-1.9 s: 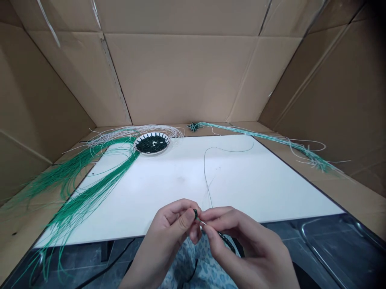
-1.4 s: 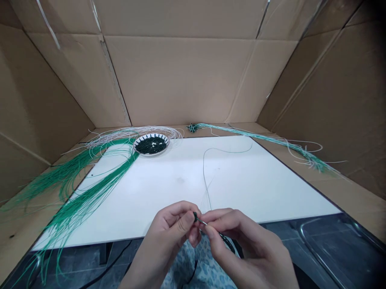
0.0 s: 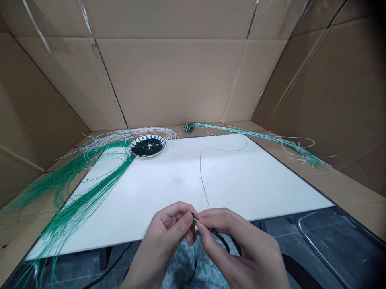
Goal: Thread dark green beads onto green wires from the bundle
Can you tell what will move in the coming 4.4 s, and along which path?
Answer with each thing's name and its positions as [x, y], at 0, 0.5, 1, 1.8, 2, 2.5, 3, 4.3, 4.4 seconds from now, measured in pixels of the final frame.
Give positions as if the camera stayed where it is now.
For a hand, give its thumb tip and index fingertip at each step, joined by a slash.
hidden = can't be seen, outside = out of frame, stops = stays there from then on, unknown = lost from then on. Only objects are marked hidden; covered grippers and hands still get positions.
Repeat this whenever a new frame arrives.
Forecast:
green wire strung with dark green beads: [207, 226] [208, 224] [206, 216] [207, 217] [207, 217] [209, 217] [209, 217] [207, 213] [207, 213]
left hand: [196, 208]/[199, 219] [199, 207]/[198, 213] [193, 199]/[190, 205] [190, 201]/[190, 206] [191, 206]/[192, 208] [189, 212]/[193, 214] [189, 208]/[187, 210] [194, 213]/[192, 214] [194, 212]/[192, 213]
right hand: [200, 225]/[196, 237] [200, 221]/[194, 228] [191, 211]/[187, 218] [191, 211]/[188, 217] [191, 213]/[189, 217] [192, 214]/[188, 219] [191, 215]/[188, 219] [188, 212]/[192, 215] [191, 209]/[194, 216]

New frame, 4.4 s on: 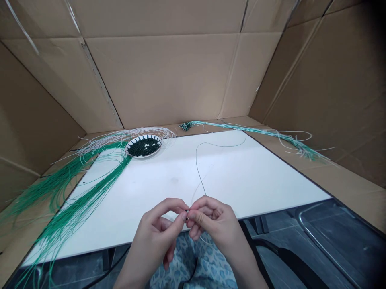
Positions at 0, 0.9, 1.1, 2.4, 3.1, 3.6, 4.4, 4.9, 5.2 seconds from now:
left hand: [189, 212]/[187, 213] [183, 207]/[182, 208] [181, 205]/[181, 207] [189, 210]/[187, 215] [193, 215]/[191, 219] [192, 207]/[188, 213] [194, 207]/[188, 213] [188, 209]/[185, 213] [188, 204]/[186, 210]
right hand: [184, 209]/[189, 215] [188, 208]/[186, 210] [191, 202]/[190, 210] [195, 205]/[192, 214] [192, 210]/[190, 222] [190, 209]/[188, 218] [188, 207]/[187, 214] [191, 211]/[189, 210] [192, 203]/[192, 210]

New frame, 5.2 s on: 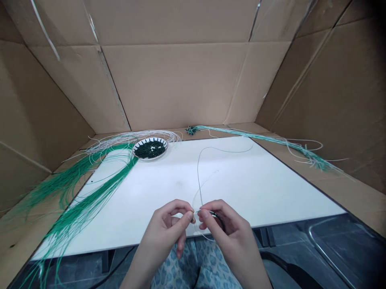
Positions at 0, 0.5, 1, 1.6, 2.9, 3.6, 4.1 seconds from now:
green wire strung with dark green beads: [213, 216] [204, 215] [201, 220] [204, 223] [205, 228] [204, 229] [208, 222]
left hand: [195, 208]/[193, 215] [181, 198]/[182, 203] [180, 199]/[181, 206] [188, 204]/[185, 211] [187, 210]/[185, 215] [191, 208]/[185, 213] [188, 212]/[190, 212]
right hand: [200, 208]/[199, 215] [190, 207]/[187, 213] [189, 212]/[186, 220] [193, 217]/[191, 228] [194, 222]/[189, 233] [192, 220]/[189, 231] [196, 217]/[195, 223]

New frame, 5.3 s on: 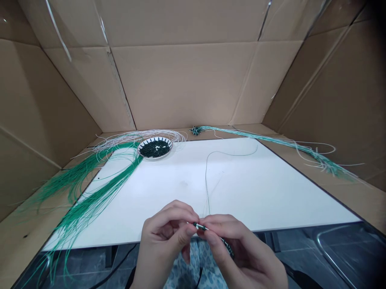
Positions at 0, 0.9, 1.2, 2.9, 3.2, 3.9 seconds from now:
green wire strung with dark green beads: [211, 232] [212, 233] [210, 231] [216, 231] [218, 235] [220, 236]
left hand: [192, 223]/[197, 223] [192, 224]/[197, 226] [197, 223]/[197, 225] [198, 222]/[200, 221] [200, 223]/[203, 223] [204, 224]/[208, 227]

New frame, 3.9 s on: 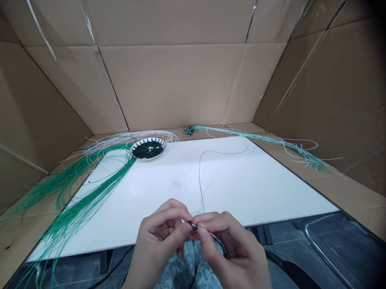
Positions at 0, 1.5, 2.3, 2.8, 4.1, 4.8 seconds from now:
green wire strung with dark green beads: [207, 233] [205, 233] [200, 224] [205, 222] stops
left hand: [192, 223]/[196, 225] [190, 223]/[192, 227] [185, 212]/[189, 225] [184, 211]/[179, 220] [189, 210]/[189, 223] [188, 207]/[182, 199]
right hand: [198, 228]/[199, 238] [196, 232]/[194, 239] [192, 224]/[185, 222] [195, 220]/[191, 221] [192, 214]/[189, 222] [198, 222]/[193, 227]

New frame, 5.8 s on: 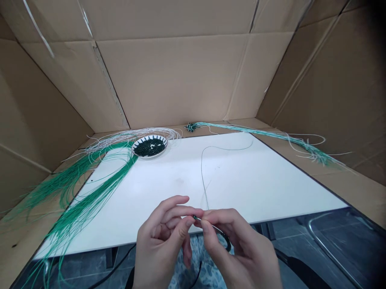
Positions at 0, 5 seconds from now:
green wire strung with dark green beads: [211, 225] [195, 221]
left hand: [195, 208]/[186, 201] [180, 208]/[179, 206]
right hand: [206, 222]/[201, 227] [193, 220]/[191, 235]

